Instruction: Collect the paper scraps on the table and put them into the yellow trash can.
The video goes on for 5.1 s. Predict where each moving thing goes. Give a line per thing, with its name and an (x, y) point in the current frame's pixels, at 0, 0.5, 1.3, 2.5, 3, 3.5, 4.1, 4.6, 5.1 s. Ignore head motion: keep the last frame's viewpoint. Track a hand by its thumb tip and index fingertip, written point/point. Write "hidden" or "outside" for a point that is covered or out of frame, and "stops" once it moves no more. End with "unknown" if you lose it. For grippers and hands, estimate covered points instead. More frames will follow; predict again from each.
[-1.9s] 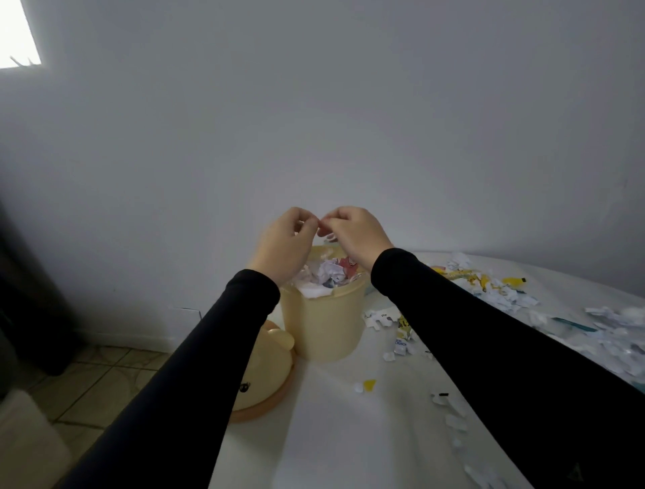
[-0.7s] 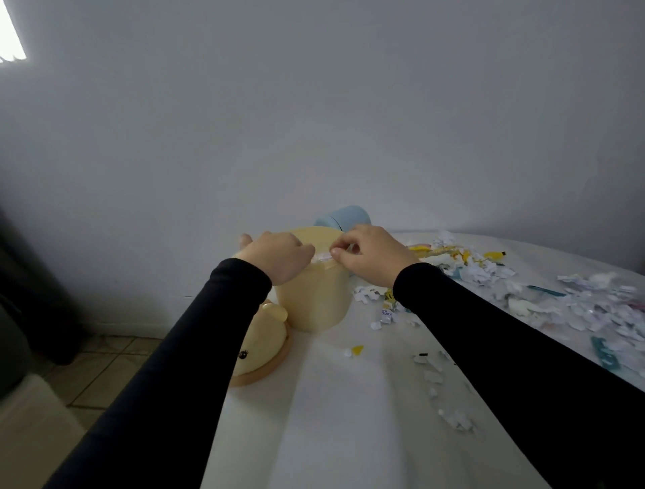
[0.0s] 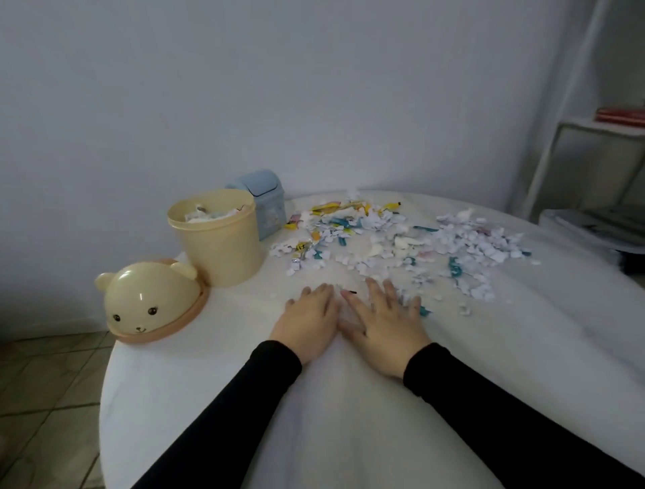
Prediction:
white and teal paper scraps: (453, 270) (428, 278) (416, 286) (401, 294) (392, 285) (404, 288) (386, 289) (381, 266) (271, 177)
left hand: (336, 300)/(333, 284) (435, 296)/(397, 268) (399, 257)/(410, 252) (402, 284)/(389, 276) (412, 289)/(382, 250) (434, 301)/(421, 263) (397, 282)/(384, 278) (361, 261)/(350, 273) (258, 167)/(253, 184)
right hand: (339, 317)/(345, 283) (431, 283)/(445, 269) (439, 254)/(430, 248) (422, 276)/(437, 255) (414, 273)/(410, 253) (416, 257)/(411, 245) (395, 271)/(403, 285) (408, 242)/(428, 266) (274, 167)/(292, 180)

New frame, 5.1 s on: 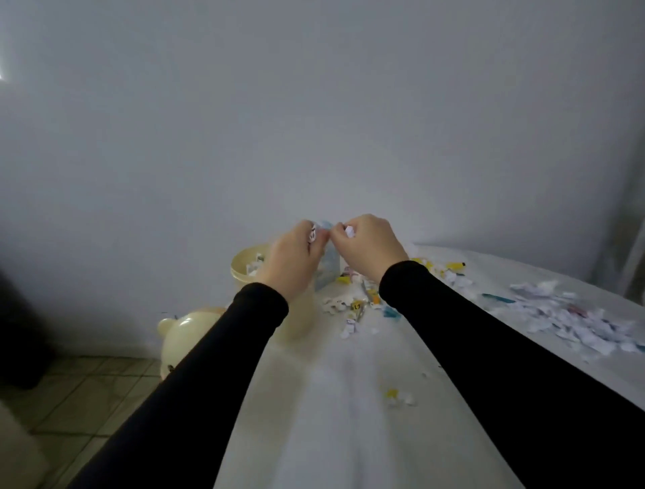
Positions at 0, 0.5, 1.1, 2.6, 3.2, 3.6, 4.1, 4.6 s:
white and teal paper scraps: (331, 233) (274, 235) (285, 261) (262, 258) stops
white paper scraps with pink bits: (569, 318) (569, 318) (569, 318) (569, 318) (530, 309) (522, 316) (491, 322) (508, 332)
left hand: (322, 226)/(316, 242) (269, 234)/(265, 246) (280, 243)/(276, 231) (458, 384)/(410, 341) (542, 346)/(516, 316) (545, 324)/(524, 292) (515, 303)/(496, 310) (544, 297)/(527, 279)
right hand: (338, 227)/(358, 243) (276, 230)/(280, 248) (277, 226)/(276, 227) (448, 334)/(442, 321) (585, 335)/(606, 315) (555, 299)/(579, 276) (520, 312)/(513, 289) (555, 316)/(579, 315)

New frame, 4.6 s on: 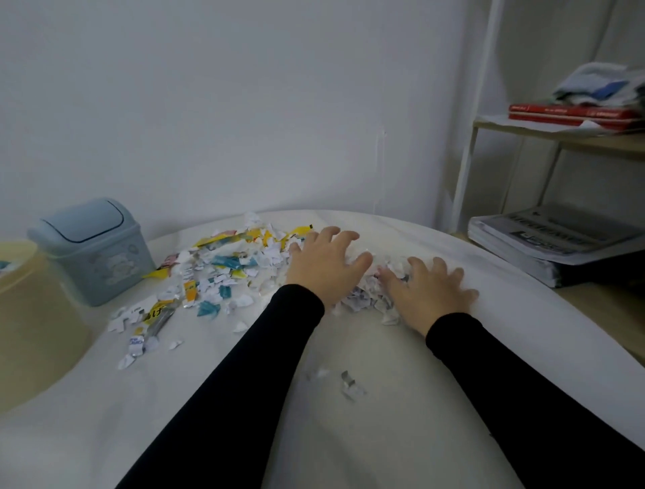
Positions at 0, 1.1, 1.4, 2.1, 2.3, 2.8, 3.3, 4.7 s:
white paper scraps with pink bits: (371, 285) (350, 294) (338, 289) (337, 292) (332, 293) (316, 285) (212, 224) outside
left hand: (369, 252)/(358, 234) (325, 278)/(310, 273) (328, 294)/(310, 264) (321, 296)/(318, 283) (296, 286)/(302, 272) (246, 305)/(256, 243) (88, 245)/(117, 188) outside
right hand: (384, 269)/(410, 262) (357, 279)/(368, 257) (327, 307)/(340, 261) (354, 289)/(341, 276) (354, 287)/(353, 295) (344, 273)/(360, 305) (236, 214)/(252, 229) outside

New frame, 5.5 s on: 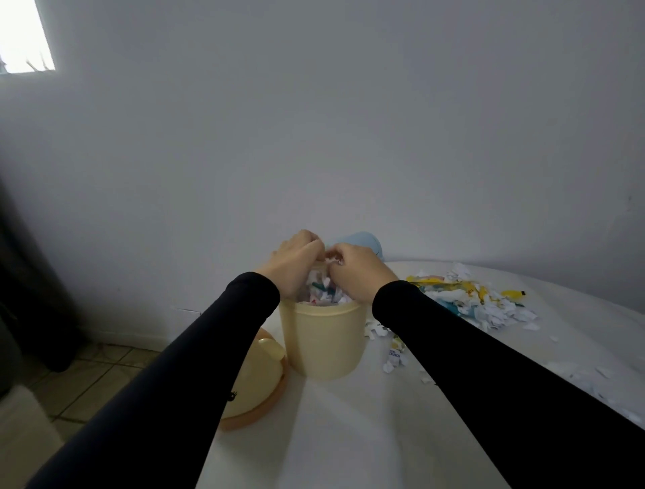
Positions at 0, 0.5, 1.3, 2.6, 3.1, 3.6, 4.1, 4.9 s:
white paper scraps with pink bits: (324, 270) (339, 280) stops
white paper scraps with printed bits: (590, 383) (590, 383) (590, 383) (590, 383) (590, 383) (636, 429) (643, 409) outside
left hand: (324, 253)/(326, 256) (325, 262)/(323, 267) (325, 268)/(339, 244) (387, 397)/(376, 370) (515, 462)/(505, 422) (638, 457)/(548, 357) (575, 388)/(568, 370) (622, 448)/(553, 378)
right hand: (330, 265)/(323, 255) (336, 241)/(323, 248) (353, 252)/(349, 246) (416, 373)/(405, 358) (516, 431)/(581, 384) (608, 395)/(630, 353) (614, 373)/(606, 359) (596, 425)/(587, 386)

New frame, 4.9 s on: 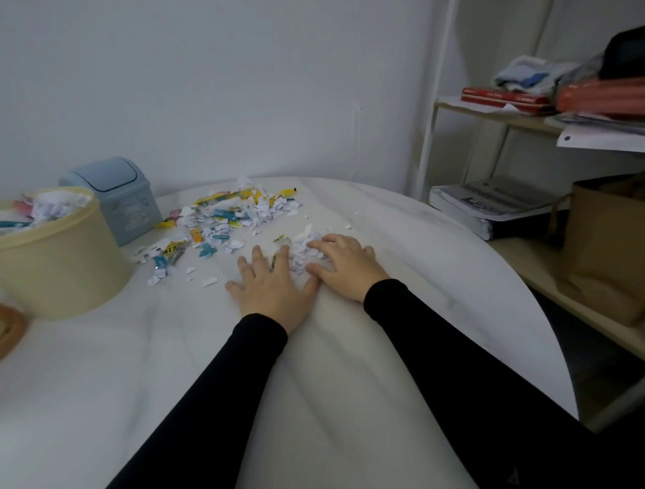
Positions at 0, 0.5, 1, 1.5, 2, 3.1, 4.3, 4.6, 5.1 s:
white paper scraps with printed bits: (303, 251) (304, 248) (300, 239) (262, 249) (271, 244) (252, 230) (10, 186) (11, 189) (5, 204)
left hand: (315, 270)/(282, 241) (318, 266)/(271, 229) (295, 241)/(284, 229) (260, 261)/(233, 236) (278, 246)/(268, 237) (228, 248)/(226, 249) (5, 173)/(28, 180) (1, 185)/(14, 180) outside/(15, 176)
right hand: (305, 263)/(308, 240) (331, 220)/(338, 204) (306, 227)/(307, 235) (279, 245)/(285, 219) (278, 239)/(278, 237) (274, 212)/(292, 232) (15, 185)/(35, 208) (21, 189)/(29, 198) outside

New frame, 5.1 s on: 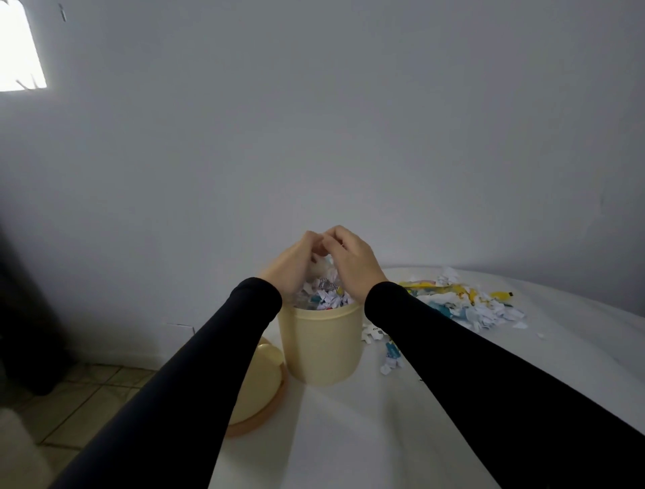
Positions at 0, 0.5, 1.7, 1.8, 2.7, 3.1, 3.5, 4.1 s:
tiny white paper bits: (557, 413) (557, 413) (557, 413) (557, 413) (557, 413) (557, 413) (526, 393) (520, 393)
left hand: (318, 234)/(330, 260) (308, 275)/(322, 265) (303, 277)/(301, 263) (291, 280)/(287, 286) (427, 379)/(420, 348) (474, 398)/(421, 365) (475, 385)/(462, 368) (510, 387)/(492, 353)
right hand: (323, 240)/(319, 251) (310, 226)/(322, 261) (339, 286)/(340, 262) (334, 288)/(342, 265) (466, 368)/(469, 337) (554, 437)/(644, 420) (519, 395)/(520, 365) outside/(631, 462)

